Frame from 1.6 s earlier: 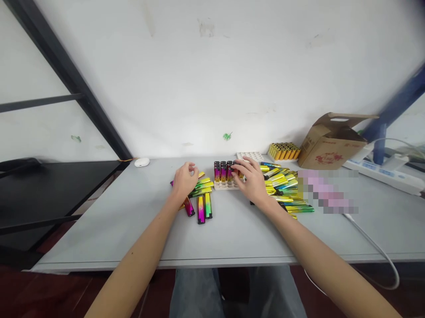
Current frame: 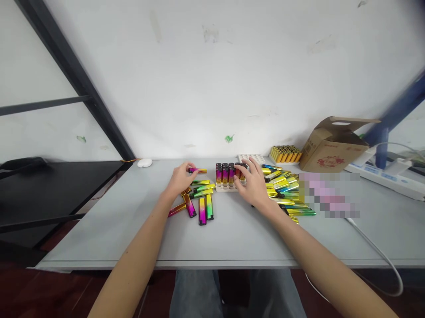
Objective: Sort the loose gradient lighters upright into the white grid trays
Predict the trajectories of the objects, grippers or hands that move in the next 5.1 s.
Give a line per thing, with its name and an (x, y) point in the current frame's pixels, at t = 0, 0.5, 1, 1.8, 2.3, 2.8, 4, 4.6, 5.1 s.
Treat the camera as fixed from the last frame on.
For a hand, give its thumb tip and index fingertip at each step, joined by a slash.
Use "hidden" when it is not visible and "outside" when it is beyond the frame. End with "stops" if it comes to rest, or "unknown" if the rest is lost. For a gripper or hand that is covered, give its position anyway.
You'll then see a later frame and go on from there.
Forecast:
magenta-gold gradient lighter: (197, 170) (199, 166) (216, 177) (219, 184) (219, 184) (220, 185) (225, 182) (230, 184) (243, 172)
left hand: (198, 172)/(196, 169) (200, 160)/(199, 162) (210, 162)/(216, 179) (220, 175)/(222, 186) (220, 178)/(221, 184) (222, 179)/(222, 184) (233, 180)/(235, 185) (236, 184)/(239, 187) (212, 171)/(216, 170)
right hand: (237, 177)/(235, 168) (237, 177)/(235, 169) (238, 176)/(235, 167) (237, 177)/(234, 168) (236, 177)/(234, 168) (236, 177)/(234, 168) (237, 173)/(232, 168) (233, 178)/(231, 174) (246, 167)/(245, 164)

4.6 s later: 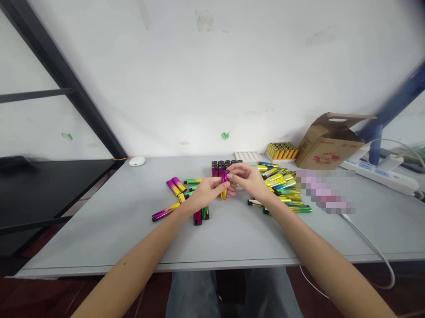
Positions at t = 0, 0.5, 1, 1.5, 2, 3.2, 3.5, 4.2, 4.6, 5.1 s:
magenta-gold gradient lighter: (224, 184) (238, 170) (234, 174) stops
magenta-gold gradient lighter: (179, 184) (179, 184) (179, 184) (179, 184) (179, 183) (219, 180) (241, 174) (250, 172) stops
left hand: (232, 183)/(236, 186) (207, 169)/(212, 168) (183, 164)/(188, 159) (177, 174)/(172, 171) (182, 179)/(179, 174) (227, 183)/(224, 175) (208, 172)/(214, 172) (212, 176)/(218, 184) stops
right hand: (229, 176)/(227, 172) (242, 165)/(242, 161) (239, 171)/(236, 167) (241, 170)/(237, 166) (241, 169)/(238, 164) (222, 188)/(214, 179) (241, 166)/(237, 173) (247, 163)/(250, 175) (245, 165)/(248, 175) (250, 160)/(248, 173)

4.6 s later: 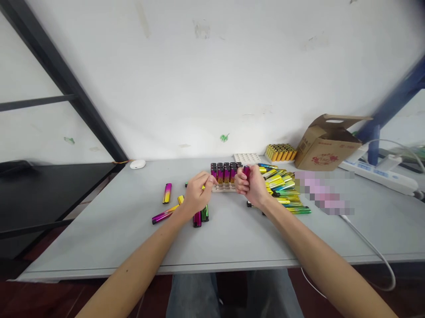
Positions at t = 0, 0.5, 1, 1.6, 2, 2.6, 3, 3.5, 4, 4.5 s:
magenta-gold gradient lighter: (167, 193) (167, 193) (167, 193) (167, 193) (168, 195) (168, 197) (183, 183) (182, 180) (193, 171) (207, 182)
left hand: (212, 178)/(216, 187) (212, 178)/(216, 188) (205, 171)/(213, 182) (201, 169)/(207, 180) (185, 174)/(178, 173) (180, 184)/(175, 178) (178, 175)/(183, 173) (187, 179)/(182, 181) (200, 165)/(198, 169) (206, 172)/(208, 184)
right hand: (244, 167)/(247, 177) (248, 162)/(247, 174) (249, 163)/(240, 164) (241, 169)/(237, 164) (238, 177)/(238, 169) (238, 174)/(243, 168) (247, 165)/(241, 165) (234, 173)/(231, 176) (231, 178)/(226, 180) (227, 184)/(224, 185)

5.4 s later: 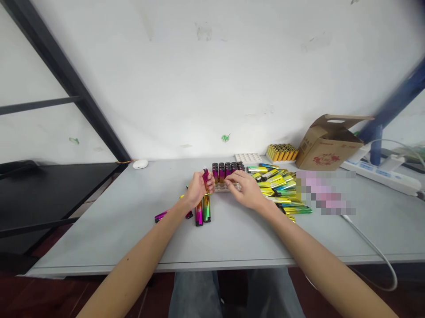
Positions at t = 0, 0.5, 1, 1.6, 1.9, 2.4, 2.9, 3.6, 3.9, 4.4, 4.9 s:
magenta-gold gradient lighter: (207, 180) (209, 181) (219, 185) (222, 176) (220, 179) (218, 178) stops
magenta-gold gradient lighter: (186, 208) (186, 208) (186, 208) (186, 208) (186, 208) (186, 208) (187, 200) (185, 190) (186, 189) (188, 189) (212, 158)
left hand: (206, 174)/(208, 179) (209, 174)/(215, 178) (227, 185)/(229, 187) (218, 185)/(219, 171) (195, 181)/(198, 181) (189, 195)/(184, 190) (188, 198)/(183, 196) (178, 191)/(187, 188) (182, 195)/(186, 190) (185, 193)/(183, 190) (198, 150)/(206, 161)
right hand: (229, 183)/(226, 185) (230, 181)/(227, 184) (228, 180)/(224, 176) (229, 175)/(228, 172) (225, 178)/(224, 176) (225, 179)/(220, 174) (226, 181)/(223, 168) (232, 178)/(226, 172) (233, 177)/(227, 171) (235, 176)/(230, 170) (264, 154)/(253, 155)

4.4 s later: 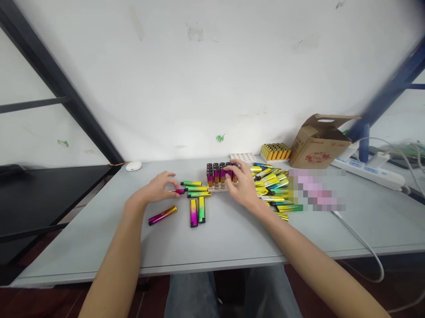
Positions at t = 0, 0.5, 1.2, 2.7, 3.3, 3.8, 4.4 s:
magenta-gold gradient lighter: (179, 191) (195, 161) (217, 175) (228, 188) (226, 188) (227, 183) (229, 170)
left hand: (180, 194)/(178, 192) (191, 151)/(200, 162) (212, 163)/(223, 174) (228, 178)/(230, 188) (225, 173)/(230, 186) (229, 173)/(228, 177) (228, 177)/(222, 169)
right hand: (230, 176)/(224, 170) (258, 154)/(247, 155) (253, 156)/(242, 159) (249, 158)/(238, 161) (247, 159)/(237, 162) (246, 161)/(238, 161) (236, 164)/(235, 162)

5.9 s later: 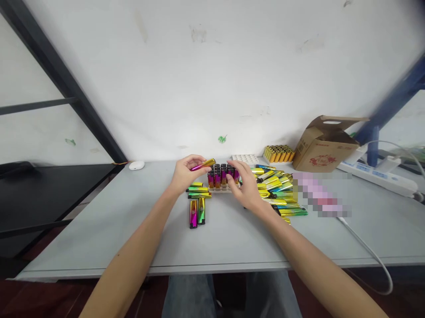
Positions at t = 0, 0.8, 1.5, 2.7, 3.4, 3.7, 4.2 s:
magenta-gold gradient lighter: (203, 165) (209, 173) (198, 176) (210, 186) stops
left hand: (210, 168)/(205, 163) (212, 169)/(214, 170) (204, 165)/(210, 178) (214, 173)/(216, 185) (215, 181)/(214, 186) stops
right hand: (230, 176)/(226, 163) (216, 190)/(216, 193) (226, 183)/(222, 191) (241, 170)/(233, 166) (242, 171)/(234, 160) (243, 170)/(234, 160) (236, 171)/(233, 166)

